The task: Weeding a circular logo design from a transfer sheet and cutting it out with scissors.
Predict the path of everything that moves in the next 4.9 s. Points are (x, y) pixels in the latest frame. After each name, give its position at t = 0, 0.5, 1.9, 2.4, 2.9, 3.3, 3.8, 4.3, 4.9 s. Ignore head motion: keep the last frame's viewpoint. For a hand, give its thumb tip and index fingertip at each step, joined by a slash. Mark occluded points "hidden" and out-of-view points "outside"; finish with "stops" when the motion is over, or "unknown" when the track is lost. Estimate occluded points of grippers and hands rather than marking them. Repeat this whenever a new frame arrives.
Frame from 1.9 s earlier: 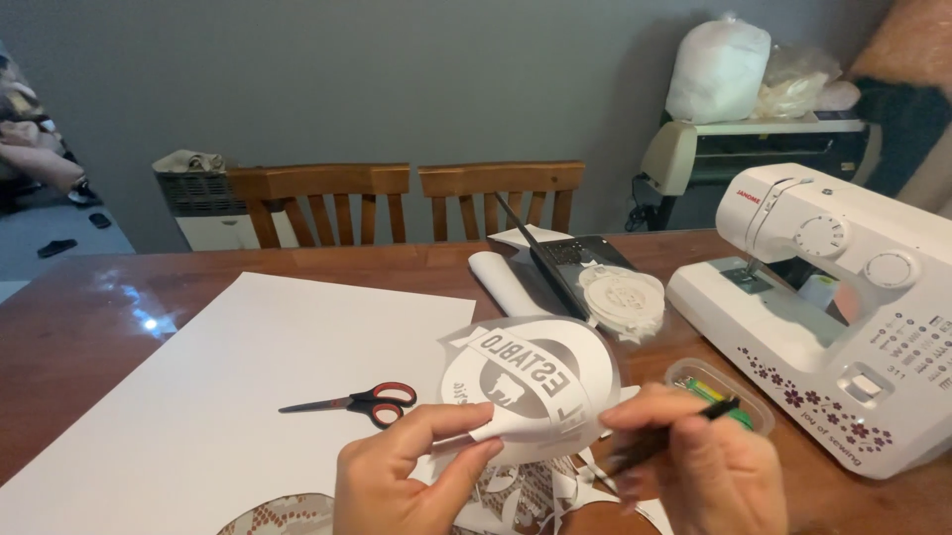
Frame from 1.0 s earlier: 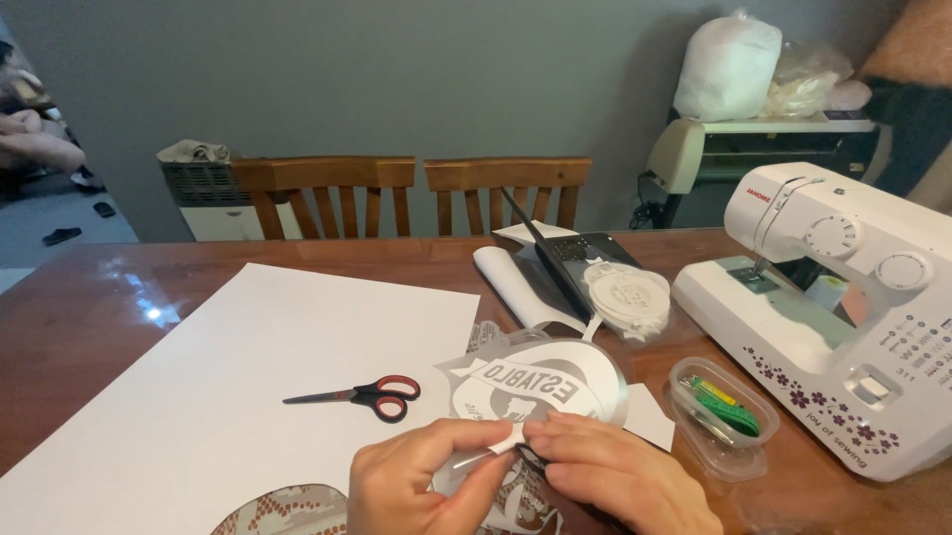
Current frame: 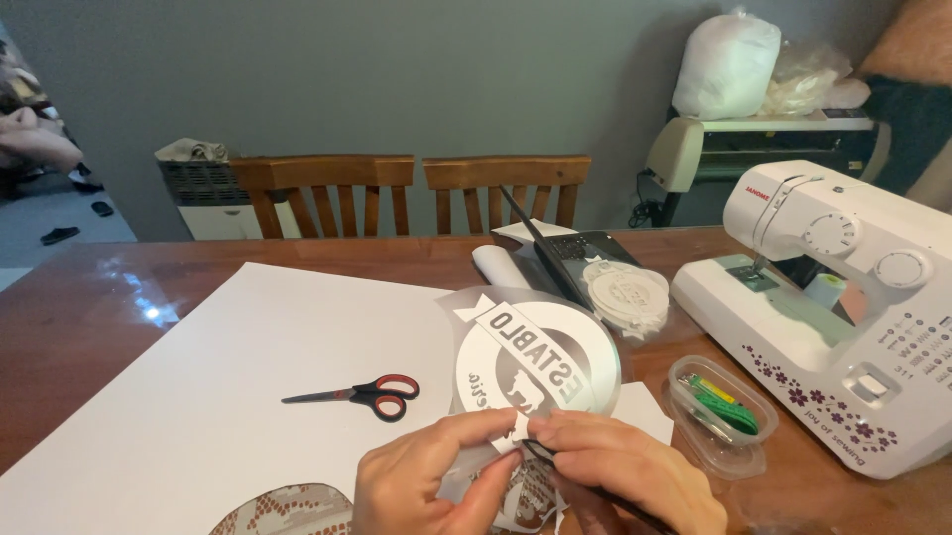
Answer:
clear transfer sheet with white round logo: (535, 366) (545, 367) (481, 339) (468, 332) (495, 340) (498, 339) (517, 361) (529, 368) (528, 371)
black weeding tweezers: (598, 489) (605, 477) (668, 425) (667, 421) (658, 442) (661, 449) (647, 465) (597, 492) (604, 493)
left hand: (516, 448)/(510, 414) (519, 452)/(509, 410) (471, 398)/(464, 363) (462, 388)/(453, 355) (479, 412)/(468, 371) (481, 414)/(466, 383) (497, 428)/(485, 407) (512, 437)/(501, 430) (514, 441)/(507, 432)
right hand: (555, 467)/(553, 464) (568, 459)/(554, 454) (626, 383)/(587, 429) (608, 390)/(625, 454) (642, 434)/(578, 437) (623, 453)/(594, 431) (595, 470)/(590, 437) (568, 506)/(551, 465) (553, 470)/(552, 473)

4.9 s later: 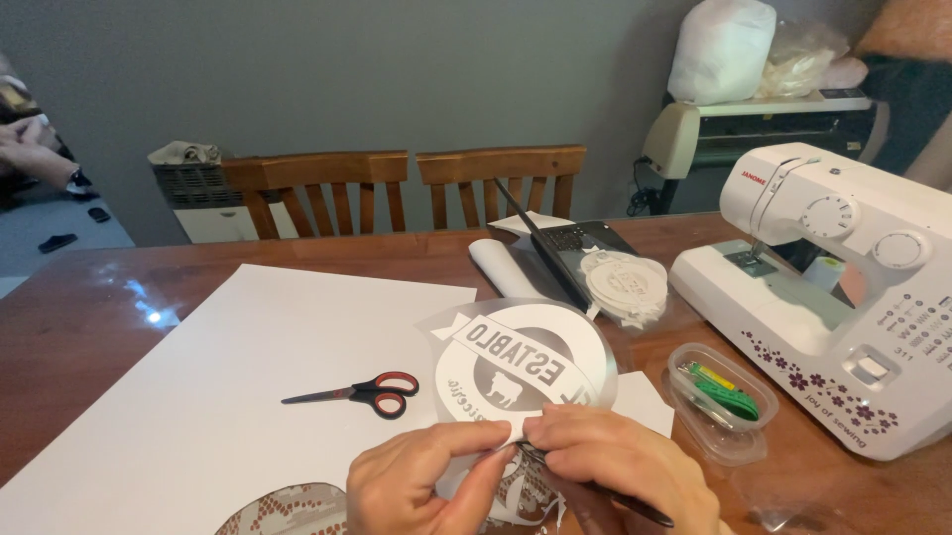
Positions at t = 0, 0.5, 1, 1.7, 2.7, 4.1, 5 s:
clear transfer sheet with white round logo: (521, 367) (519, 369) (522, 372) (523, 379) (536, 351) (462, 292) (463, 299)
black weeding tweezers: (598, 487) (592, 487) (599, 485) (597, 484) (626, 471) hidden hidden
left hand: (509, 437)/(501, 428) (504, 438)/(503, 429) (513, 440)/(506, 433) (510, 439)/(510, 436) (511, 436)/(506, 411) (448, 407)/(416, 387) (477, 420)/(342, 348)
right hand: (547, 465)/(546, 468) (543, 463)/(543, 462) (549, 469)/(553, 462) (552, 463)/(552, 466) (581, 447)/(577, 442) (548, 380)/(531, 361) (557, 376)/(557, 377)

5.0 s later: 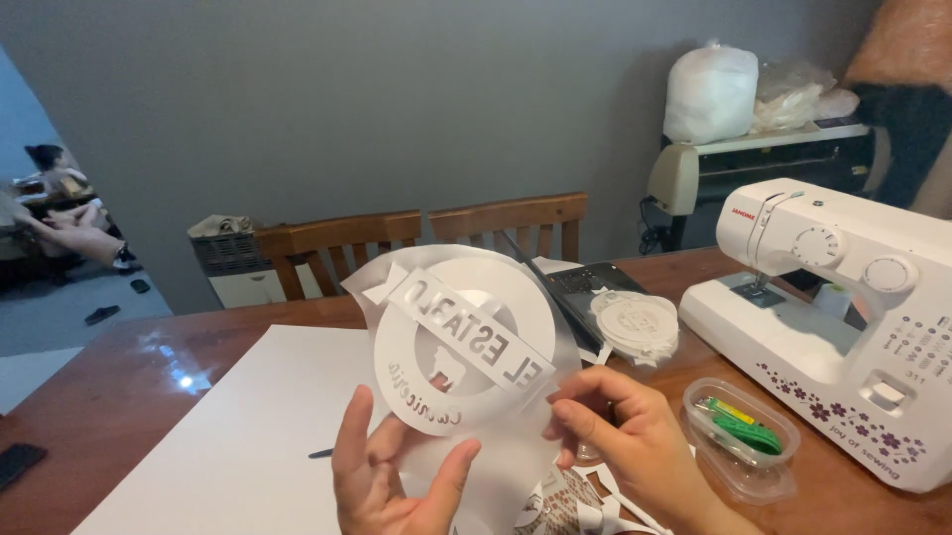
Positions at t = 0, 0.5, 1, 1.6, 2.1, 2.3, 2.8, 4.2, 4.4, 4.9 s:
clear transfer sheet with white round logo: (466, 342) (473, 384) (479, 386) (485, 386) (486, 382) (485, 381) (472, 378) (548, 389) (552, 391) (558, 390)
black weeding tweezers: hidden hidden hidden hidden hidden hidden (663, 425) (682, 343) (689, 343) (699, 347)
left hand: (482, 452)/(361, 390) (420, 415)/(355, 354) (426, 420)/(353, 352) (409, 416)/(362, 349) (411, 416)/(363, 350) (410, 415)/(363, 351) (401, 386)/(363, 339) (428, 419)/(434, 414) stops
right hand: (556, 408)/(557, 409) (600, 389)/(583, 376) (613, 379)/(594, 363) (617, 372)/(598, 358) (621, 368)/(604, 357) (621, 368)/(605, 356) (708, 409)/(595, 375) (620, 350)/(620, 350) (626, 350)/(623, 347) (634, 354)/(633, 348)

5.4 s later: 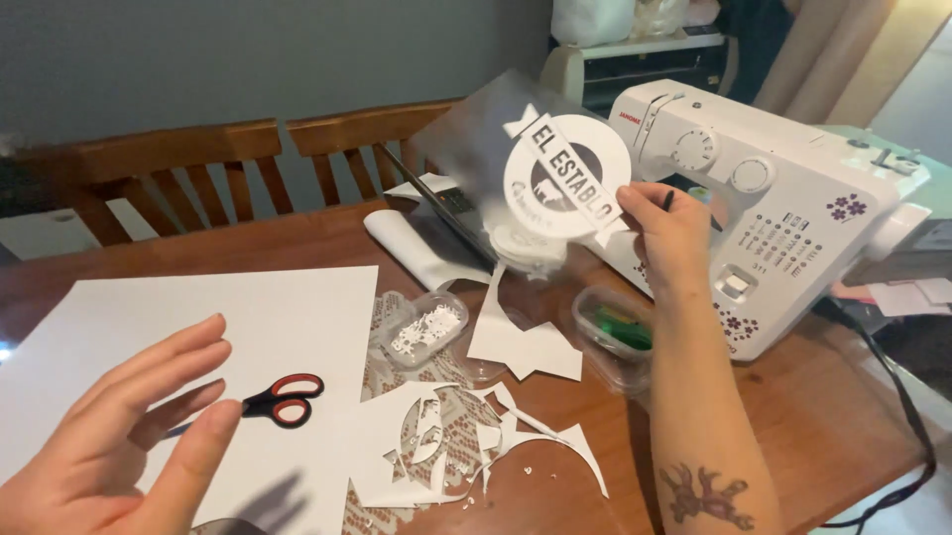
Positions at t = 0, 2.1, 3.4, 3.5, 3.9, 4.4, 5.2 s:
clear transfer sheet with white round logo: (562, 175) (511, 247) stops
black weeding tweezers: (668, 202) hidden hidden hidden hidden hidden outside
black and red scissors: (250, 407) (250, 407) (236, 402) (240, 402) (185, 478) outside outside
left hand: (228, 408)/(225, 351) outside outside outside outside outside outside
right hand: (622, 192)/(620, 194) outside (280, 404)/(284, 399) (285, 400)/(286, 396) (211, 508)/(237, 498) outside outside

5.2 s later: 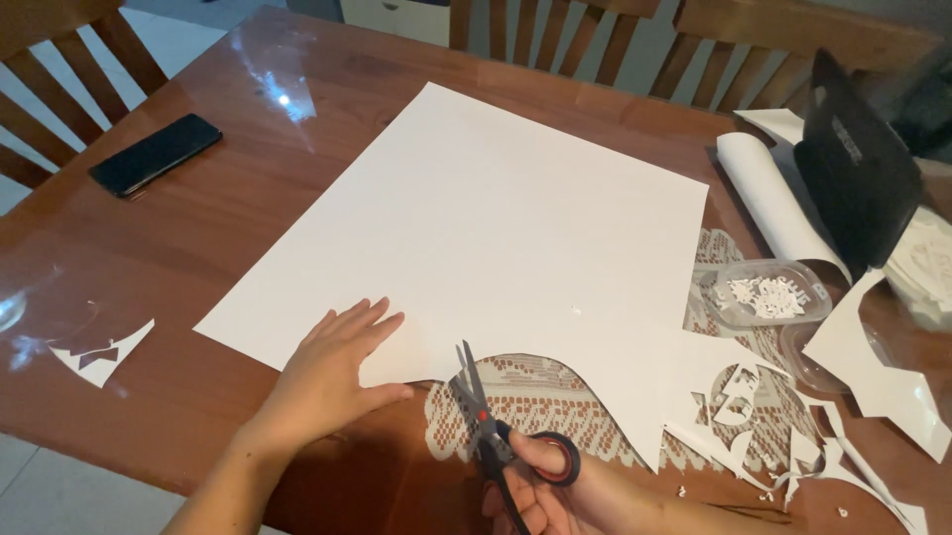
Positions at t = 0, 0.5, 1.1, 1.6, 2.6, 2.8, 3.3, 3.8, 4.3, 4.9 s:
black and red scissors: (486, 424) (482, 418) (486, 403) (477, 385) (437, 333) (420, 329) (394, 319) (375, 319) (354, 317) (290, 308)
large white vinyl sheet: (473, 238) (471, 239) (475, 247) (472, 248) (448, 241) (445, 242) (441, 237) (435, 236) (433, 228) (447, 222)
left hand: (411, 392)/(402, 318) (404, 367)/(396, 393) (416, 386)/(420, 399) (409, 389)/(396, 431) (412, 400)/(405, 418) (410, 402)/(406, 419) (406, 408)/(413, 419) (411, 420)/(412, 426) (417, 425)/(419, 427) (434, 465)/(418, 434)
right hand: (512, 433)/(497, 490) (479, 442)/(492, 499) (471, 427)/(484, 476) (461, 409)/(492, 451) (465, 364)/(501, 376) (452, 357)/(490, 366) (435, 346)/(475, 348) (419, 347)/(457, 339) (409, 349)/(450, 334) (331, 352)/(385, 327)

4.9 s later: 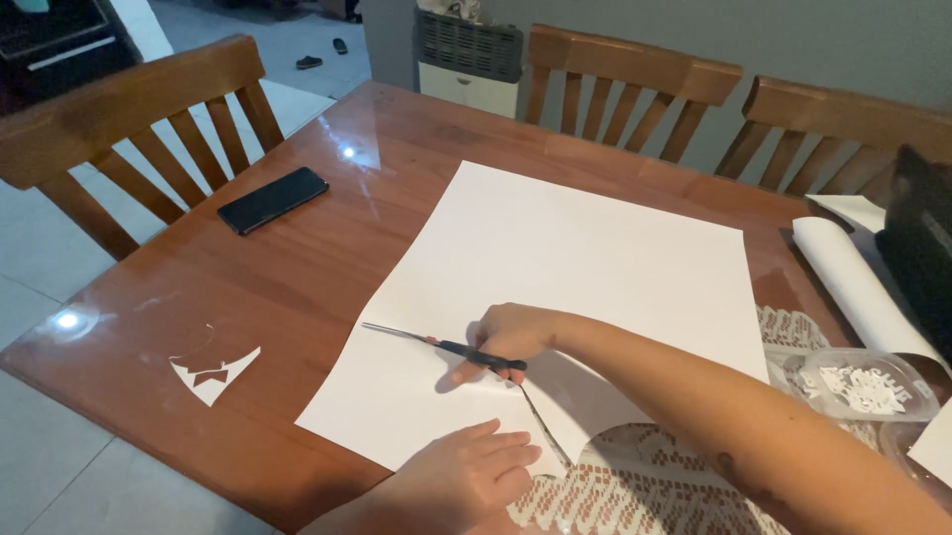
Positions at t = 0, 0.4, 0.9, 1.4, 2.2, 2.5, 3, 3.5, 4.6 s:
black and red scissors: (445, 345) (421, 340) (511, 314) (709, 355) outside outside outside outside outside
large white vinyl sheet: (550, 279) (558, 274) (635, 283) stops
small white vinyl piece: hidden hidden (438, 386) (527, 447) (907, 430) outside (937, 425) outside (817, 422)
left hand: (527, 518)/(510, 483) (544, 533)/(508, 488) (516, 448)/(510, 448) outside/(422, 461) (845, 469)/(865, 341) (924, 464)/outside (873, 444)/(911, 359) (901, 454)/(941, 378) (767, 445)/(787, 387)
right hand: (445, 390)/(489, 372) (425, 383)/(468, 359) (496, 357)/(527, 358) (639, 441)/(653, 414) outside outside outside outside outside

